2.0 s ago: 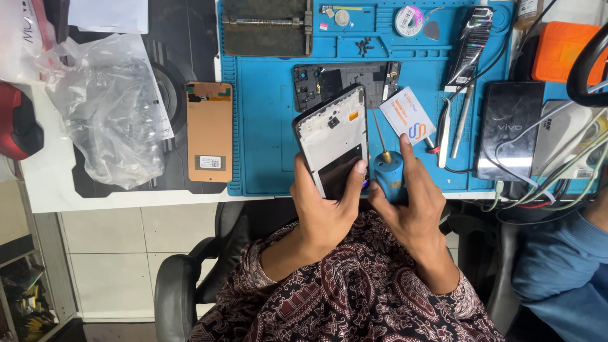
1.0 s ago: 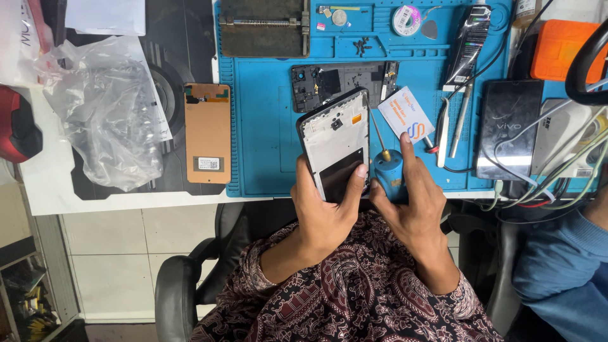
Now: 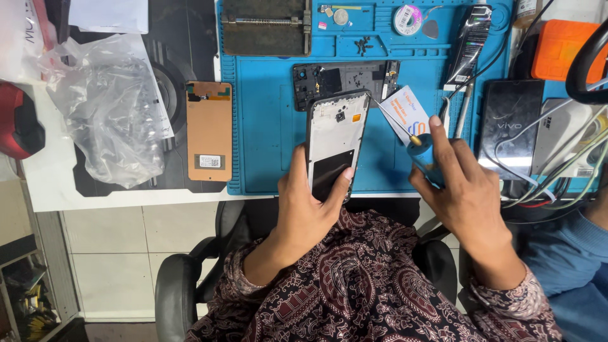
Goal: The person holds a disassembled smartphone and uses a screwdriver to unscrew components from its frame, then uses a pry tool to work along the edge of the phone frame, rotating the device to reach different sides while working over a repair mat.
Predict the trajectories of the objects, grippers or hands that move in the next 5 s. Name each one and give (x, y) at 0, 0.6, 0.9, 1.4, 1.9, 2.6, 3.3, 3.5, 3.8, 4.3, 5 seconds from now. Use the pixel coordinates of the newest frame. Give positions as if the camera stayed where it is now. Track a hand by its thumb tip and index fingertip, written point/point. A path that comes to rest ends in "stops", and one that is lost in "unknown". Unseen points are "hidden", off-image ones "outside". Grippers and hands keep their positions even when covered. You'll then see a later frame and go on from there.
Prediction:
silver and black smartphone frame: (334, 152) (315, 151) (318, 143) (435, 103) (419, 92) (412, 101) (421, 130) (412, 132) (399, 128) (389, 129) (365, 126)
blue rotary glue remover tool with metal shaft: (430, 160) (453, 147) (461, 138) (587, 96) (561, 99) (527, 130) (452, 168) (446, 173) (433, 171) (427, 174) (407, 177)
left hand: (350, 170)/(329, 151) (325, 180)/(311, 141) (329, 176)/(316, 129) (443, 140)/(426, 94) (426, 127)/(405, 86) (423, 130)/(397, 98) (445, 151)/(408, 129) (436, 152)/(398, 130) (425, 148)/(388, 127) (419, 149)/(382, 130) (396, 148)/(351, 125)
right hand: (414, 170)/(437, 119) (444, 162)/(446, 113) (452, 157)/(452, 104) (562, 122)/(587, 58) (533, 123)/(559, 58) (500, 140)/(549, 83) (427, 173)/(467, 125) (421, 181)/(464, 128) (411, 181)/(453, 125) (405, 183)/(448, 128) (385, 188)/(427, 129)

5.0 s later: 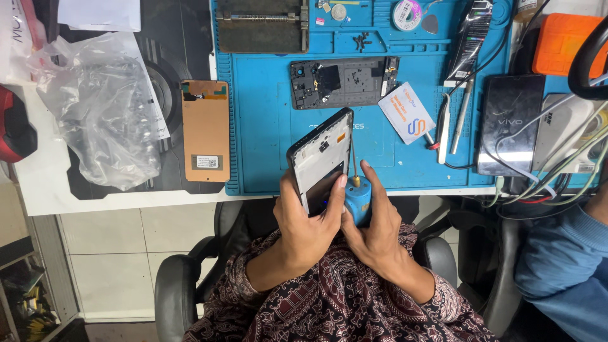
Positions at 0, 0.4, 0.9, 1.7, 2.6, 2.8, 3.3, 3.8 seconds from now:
silver and black smartphone frame: (321, 165) (315, 168) (305, 169) (271, 166) (259, 161) (264, 151) (282, 151) (301, 165)
blue rotary glue remover tool with metal shaft: (357, 199) (351, 201) (347, 203) (317, 202) (310, 193) (316, 182) (331, 178) (366, 182)
left hand: (343, 182)/(311, 164) (337, 184)/(303, 166) (330, 185)/(299, 172) (296, 183)/(263, 173) (286, 174)/(252, 162) (290, 167)/(259, 158) (307, 166)/(277, 152) (322, 183)/(298, 164)
right hand: (343, 206)/(370, 165) (339, 209)/(364, 165) (332, 212)/(358, 168) (303, 212)/(328, 165) (293, 200)/(317, 152) (303, 186)/(325, 145) (317, 181)/(344, 139) (350, 183)/(375, 144)

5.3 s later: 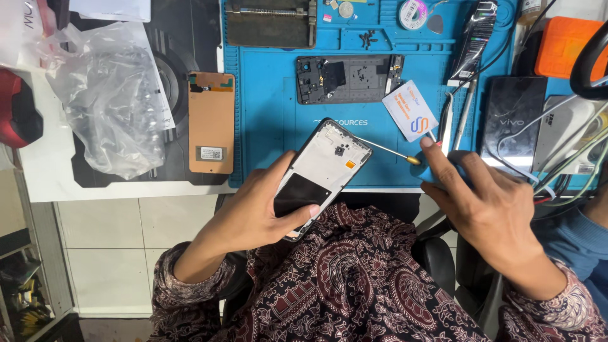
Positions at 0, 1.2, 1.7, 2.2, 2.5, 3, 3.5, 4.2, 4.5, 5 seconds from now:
silver and black smartphone frame: (316, 179) (314, 173) (311, 187) (311, 226) (303, 224) (307, 230) (301, 235) (298, 238) stops
blue rotary glue remover tool with metal shaft: (441, 170) (441, 182) (427, 185) (444, 206) (439, 201) (441, 204) (440, 206) (437, 210) (435, 213) (435, 216)
left hand: (320, 209)/(313, 157) (316, 204)/(307, 158) (309, 217)/(303, 169) (300, 251)/(314, 193) (294, 247)/(306, 191) (296, 256)/(310, 198) (289, 259)/(307, 201) (285, 260)/(307, 207) (284, 260)/(309, 207) (287, 261)/(313, 213)
right hand: (428, 186)/(425, 141) (426, 197)/(433, 152) (413, 201)/(414, 158) (444, 209)/(423, 182) (467, 222)/(417, 182) (461, 226)/(423, 186) (464, 219)/(419, 188) (465, 221)/(417, 197) (458, 223)/(414, 198) (457, 227)/(416, 201)

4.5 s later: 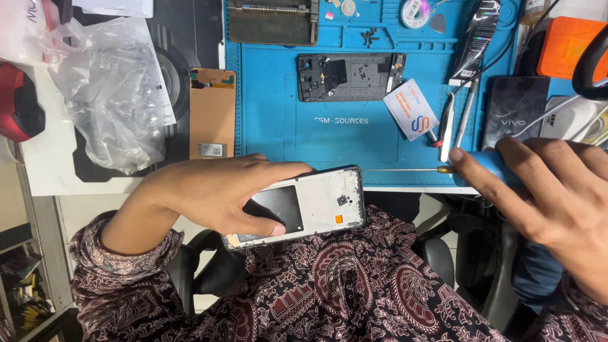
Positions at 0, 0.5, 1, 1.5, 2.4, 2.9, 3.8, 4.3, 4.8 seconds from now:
silver and black smartphone frame: (294, 207) (292, 209) (293, 203) (317, 154) (327, 157) stops
blue rotary glue remover tool with metal shaft: (481, 168) (480, 173) (457, 167) (467, 171) (437, 183) (428, 182) (417, 186) (389, 183) (407, 216)
left hand: (275, 234)/(309, 168) (280, 234)/(314, 174) (279, 230)/(317, 184) (305, 177)/(332, 129) (334, 177)/(329, 135) (315, 151)/(314, 140) (307, 154)/(312, 144) (303, 171)/(310, 137) (318, 222)/(314, 204)
right hand: (511, 183)/(452, 147) (509, 188)/(455, 152) (474, 169)/(426, 143) (452, 181)/(459, 139) (427, 194)/(430, 149) (416, 193)/(420, 150) (405, 197)/(409, 154) (381, 204)/(376, 157) (411, 238)/(387, 191)

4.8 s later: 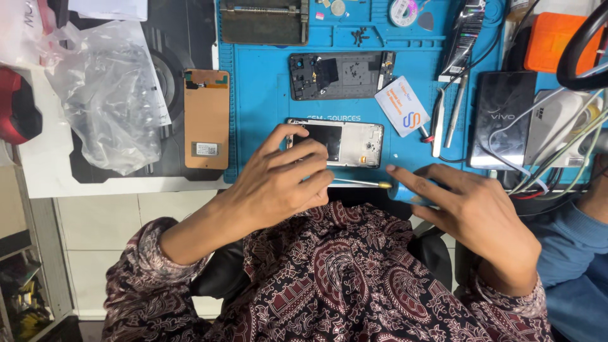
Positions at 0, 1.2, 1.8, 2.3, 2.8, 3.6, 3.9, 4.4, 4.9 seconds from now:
left hand: (326, 199)/(322, 181) (279, 96)/(281, 87) (275, 94)/(275, 89) (271, 91)/(264, 56) (264, 80)/(261, 46) (368, 33)/(370, 27) (367, 30)/(373, 26) (311, 178)/(318, 98) (302, 169)/(305, 105)
right hand: (416, 213)/(390, 167) outside outside outside outside (517, 146)/(525, 144) (504, 148)/(515, 148) outside outside

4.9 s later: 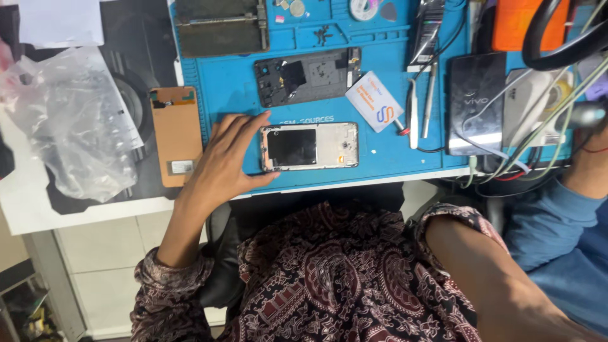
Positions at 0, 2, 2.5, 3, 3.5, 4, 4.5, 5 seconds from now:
silver and black smartphone frame: (310, 146) (276, 127) (282, 133) (282, 131) (283, 131) (285, 131) (312, 156) (325, 180)
red and black screwdriver: hidden hidden hidden outside outside outside (431, 100) (436, 161)
left hand: (274, 175)/(265, 113) (213, 106)/(277, 75) (225, 108)/(289, 86) (228, 108)/(290, 86) (229, 107)/(292, 85) (230, 105)/(296, 86) (254, 117)/(325, 94) (262, 149)/(332, 111)

